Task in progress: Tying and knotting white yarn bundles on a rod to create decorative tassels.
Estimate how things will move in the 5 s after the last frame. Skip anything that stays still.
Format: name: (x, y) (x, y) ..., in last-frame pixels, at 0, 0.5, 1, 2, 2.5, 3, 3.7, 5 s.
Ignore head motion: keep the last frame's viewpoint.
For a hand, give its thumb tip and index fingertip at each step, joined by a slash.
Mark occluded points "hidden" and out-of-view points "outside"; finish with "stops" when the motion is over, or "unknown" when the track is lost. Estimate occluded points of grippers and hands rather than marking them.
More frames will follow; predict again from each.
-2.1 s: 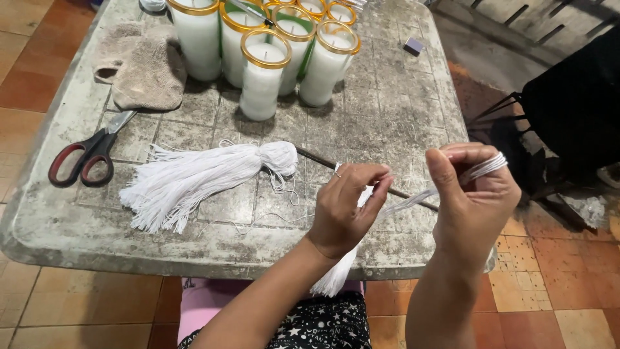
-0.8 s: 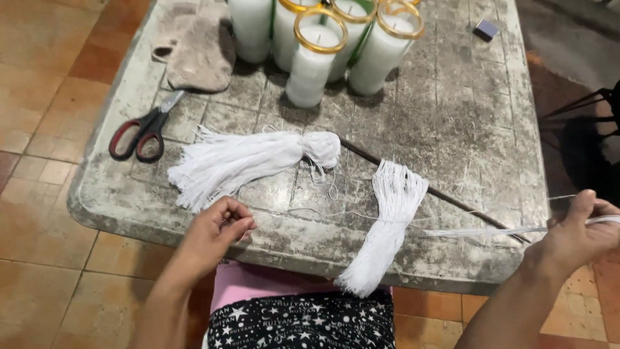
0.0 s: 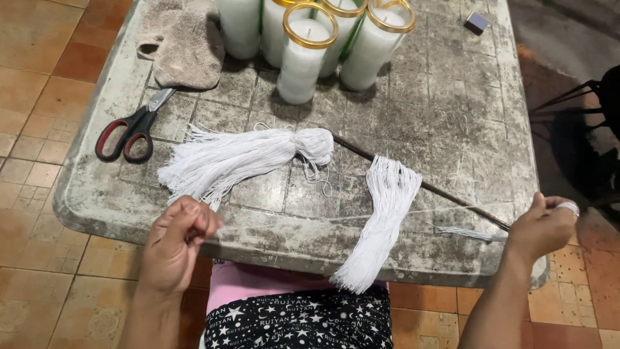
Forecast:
thin bunch of white yarn strands: (475, 223) (499, 238) (451, 228) (341, 205) (343, 208) (343, 216) (342, 216) (398, 126)
left hand: (195, 209)/(196, 231) (26, 223)/(25, 222) (162, 189)/(187, 187) (316, 157)/(316, 121) (321, 210)/(322, 198) (321, 209)/(323, 207) (310, 227)/(307, 227) (322, 182)/(338, 195)
right hand: (543, 193)/(544, 207) (564, 215)/(569, 219) (605, 170)/(576, 162) (331, 204)/(332, 213) (328, 209)/(322, 208) (320, 217)/(319, 223) (318, 217)/(315, 220) (360, 134)/(365, 132)

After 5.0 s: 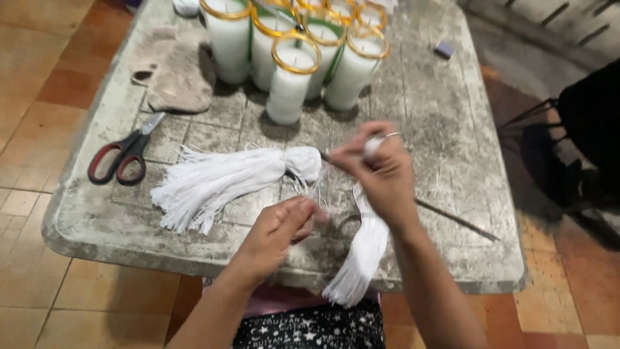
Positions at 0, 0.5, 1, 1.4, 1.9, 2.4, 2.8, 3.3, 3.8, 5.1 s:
thin bunch of white yarn strands: (370, 150) (424, 149) (414, 152) (403, 173) (414, 179) (364, 175) (377, 163) (343, 174) (329, 197) (334, 221)
left hand: (303, 204)/(319, 215) (196, 209)/(190, 228) (298, 181)/(314, 194) (210, 192)/(225, 210) (203, 235)/(202, 244) (322, 203)/(323, 203) (271, 191)/(275, 199) (261, 195)/(267, 206) (276, 213)/(278, 227) (261, 227)/(266, 254)
right hand: (336, 158)/(341, 156) (438, 135)/(439, 139) (423, 143)/(430, 149) (427, 166)/(435, 172) (442, 171)/(446, 174) (376, 164)/(381, 170) (350, 180)/(359, 167) (310, 183)/(313, 187) (377, 180)/(375, 189) (384, 203)/(379, 214)

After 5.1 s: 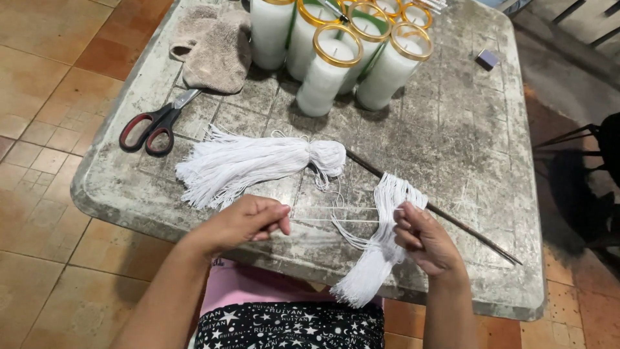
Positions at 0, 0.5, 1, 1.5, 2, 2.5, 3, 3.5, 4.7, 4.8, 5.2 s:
thin bunch of white yarn strands: (354, 215) (358, 223) (358, 222) (359, 222) (379, 197) (407, 184) (359, 187) (355, 221) (360, 215) (380, 205) (375, 206)
left hand: (282, 211)/(282, 238) (231, 208)/(234, 201) (277, 216)/(270, 215) (285, 210)/(281, 203) (261, 196)/(253, 196) (370, 208)/(370, 200) (330, 209)/(336, 209) (352, 225)/(354, 214) (344, 227)/(349, 205) (338, 267)/(346, 262) (366, 220)/(359, 212)
right hand: (407, 205)/(400, 216) (428, 214)/(424, 223) (428, 217)/(423, 227) (423, 216)/(420, 225) (431, 193)/(436, 200) (384, 185)/(386, 181) (343, 197)/(344, 186) (365, 226)/(367, 217) (368, 217)/(367, 211) (372, 206)/(371, 202) (363, 215)/(361, 206)

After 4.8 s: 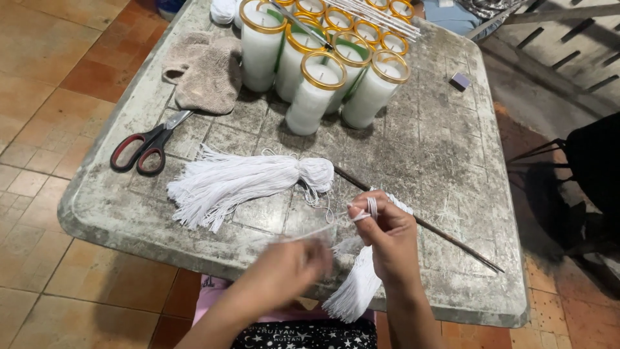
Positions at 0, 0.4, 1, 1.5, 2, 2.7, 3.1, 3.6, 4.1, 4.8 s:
thin bunch of white yarn strands: (360, 213) (355, 213) (344, 214) (367, 230) (349, 223) (345, 232) (330, 226) (328, 249) (337, 222) (341, 223)
left hand: (323, 274)/(331, 269) (347, 226)/(340, 220) (333, 222)/(333, 211) (318, 215)/(319, 212) (313, 214)/(313, 204) (302, 207)/(307, 196) (318, 213)/(325, 202) (325, 220)/(333, 205) (333, 223)/(327, 217) (323, 240)/(322, 251)
right hand: (353, 215)/(352, 211) (345, 222)/(343, 214) (349, 218)/(334, 218) (398, 218)/(384, 226) (339, 230)/(337, 233) (331, 236)/(321, 240) (320, 225)/(319, 222) (333, 220)/(327, 224) (361, 197)/(322, 188) (377, 193)/(336, 182)

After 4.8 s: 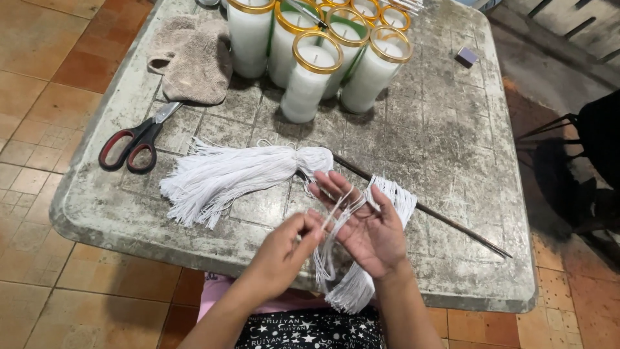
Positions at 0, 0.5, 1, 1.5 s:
thin bunch of white yarn strands: (337, 218) (346, 228) (328, 219) (316, 196)
left hand: (319, 235)/(319, 246) (272, 316)/(260, 310) (279, 225)/(284, 245) (290, 194)/(293, 188)
right hand: (375, 185)/(330, 175) (381, 180)/(366, 185) (412, 183)/(409, 174) (334, 218)/(336, 208)

